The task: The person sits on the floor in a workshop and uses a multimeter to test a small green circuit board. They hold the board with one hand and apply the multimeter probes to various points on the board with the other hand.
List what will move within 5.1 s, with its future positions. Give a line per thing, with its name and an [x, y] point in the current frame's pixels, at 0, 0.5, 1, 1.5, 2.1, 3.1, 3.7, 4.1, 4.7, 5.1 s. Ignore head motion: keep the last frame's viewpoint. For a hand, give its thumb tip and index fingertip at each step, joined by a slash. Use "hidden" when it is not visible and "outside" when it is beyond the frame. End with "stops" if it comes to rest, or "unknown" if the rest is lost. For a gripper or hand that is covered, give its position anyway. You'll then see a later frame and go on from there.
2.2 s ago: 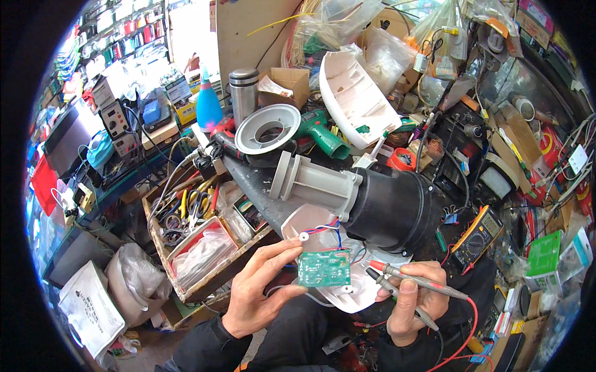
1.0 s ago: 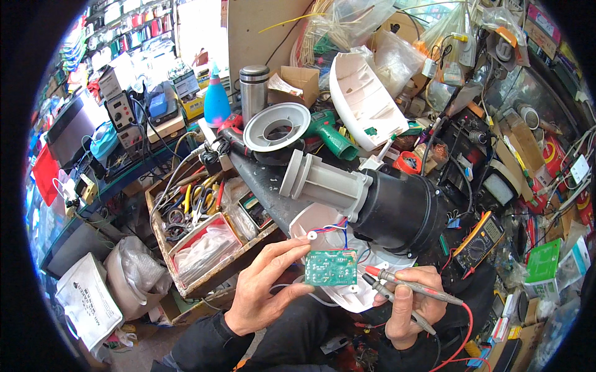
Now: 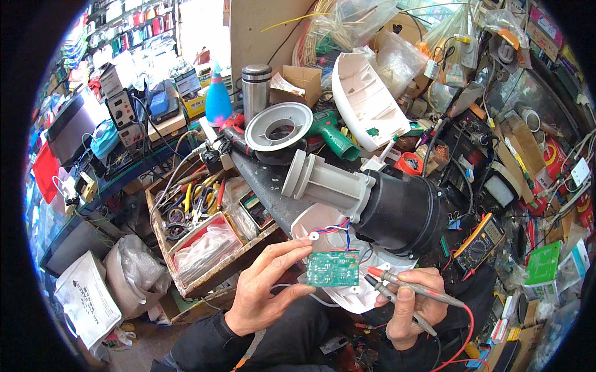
pair of red and black multimeter probes: [408, 296] [409, 296] [423, 302] [424, 301] [422, 300] [422, 300] [420, 300] [395, 305] stops
right hand: [403, 287]/[405, 273] [405, 289]/[407, 274] [425, 295]/[425, 282] [427, 294]/[427, 281] [424, 293]/[424, 281] [424, 292]/[424, 280] [420, 295]/[421, 280] [384, 297]/[389, 285] stops

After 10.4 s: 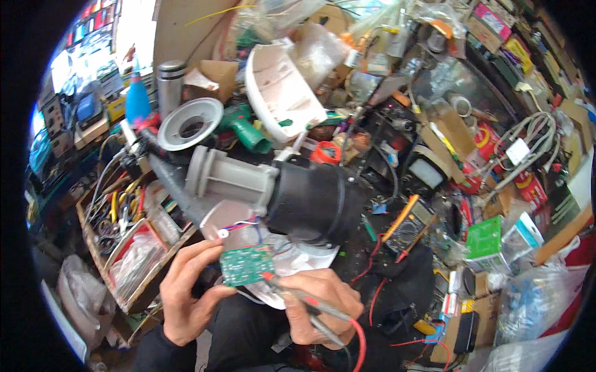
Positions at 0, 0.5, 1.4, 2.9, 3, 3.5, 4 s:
small green circuit board: [247, 265] [247, 266] [239, 282] [239, 282] [239, 282] [239, 282] [247, 281]
pair of red and black multimeter probes: [312, 309] [312, 308] [387, 278] [379, 273] [378, 271] [380, 295] [321, 341]
left hand: [239, 291]/[218, 249] [239, 291]/[218, 247] [219, 289]/[216, 251] [106, 169]/[110, 149] [105, 178]/[105, 162] [210, 302]/[201, 281] [231, 290]/[243, 264]
right hand: [282, 291]/[286, 282] [281, 290]/[287, 281] [396, 266]/[392, 254] [385, 266]/[382, 255] [385, 264]/[382, 251] [373, 286]/[375, 284] [315, 352]/[323, 339]

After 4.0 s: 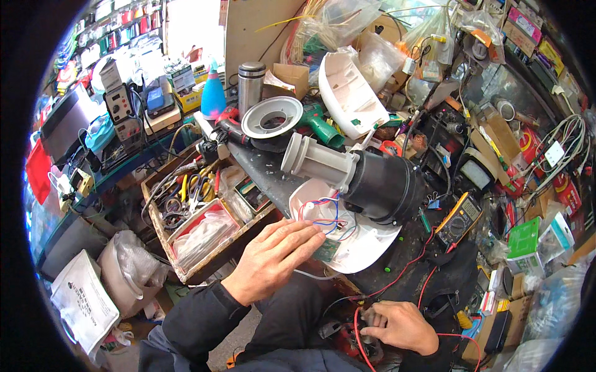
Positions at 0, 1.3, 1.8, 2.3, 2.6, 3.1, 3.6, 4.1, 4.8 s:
small green circuit board: [324, 248] [341, 232] [348, 226] [321, 242] [313, 248] [315, 249] [318, 244] stops
left hand: [304, 260]/[322, 234] [322, 252]/[341, 221] [334, 251]/[361, 226] [312, 260]/[328, 245] [288, 262]/[280, 239] [308, 262]/[295, 236] [306, 259]/[299, 231] [304, 263]/[291, 234] [305, 266]/[290, 237]
right hand: [364, 329]/[373, 318] [373, 251]/[378, 242] [370, 240]/[374, 227] [352, 250]/[356, 241] [370, 250]/[376, 244] [412, 239]/[414, 237] [403, 241]/[407, 238] [401, 245]/[405, 241] [403, 251]/[405, 247]

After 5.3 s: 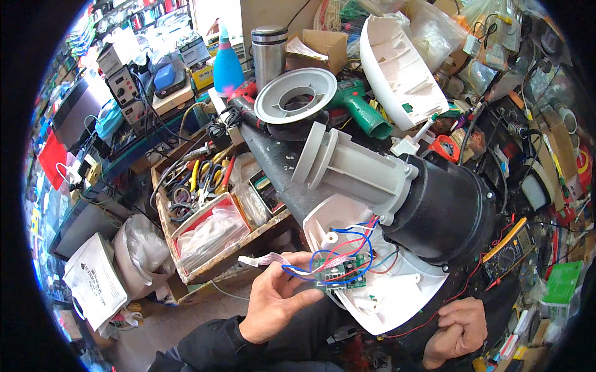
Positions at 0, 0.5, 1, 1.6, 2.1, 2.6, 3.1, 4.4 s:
right hand: [454, 316]/[446, 318] [449, 324]/[447, 331] [448, 324]/[446, 329] [444, 325]/[442, 331] [444, 324]/[441, 332] [442, 326]/[441, 332] [446, 322]/[442, 330] [441, 321]/[440, 325]

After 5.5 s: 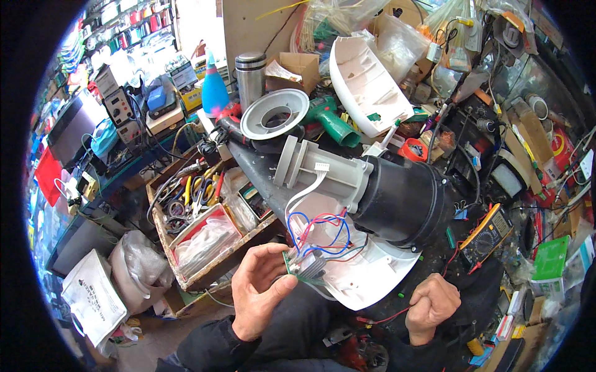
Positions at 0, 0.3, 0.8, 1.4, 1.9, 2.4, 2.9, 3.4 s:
small green circuit board: [305, 271] [306, 270] [313, 268] [321, 266] [318, 262] [318, 262] [319, 261] [323, 263]
left hand: [297, 280]/[279, 247] [297, 282]/[281, 249] [311, 286]/[290, 249] [322, 287]/[309, 245] [321, 285]/[309, 243] [321, 284]/[307, 241] [322, 285]/[309, 241] [328, 285]/[314, 241]
right hand: [421, 295]/[418, 299] [423, 294]/[420, 300] [424, 297]/[417, 303] [337, 278]/[337, 259] [346, 265]/[346, 256] [354, 269]/[349, 259] [351, 273]/[350, 263] [336, 275]/[339, 267]

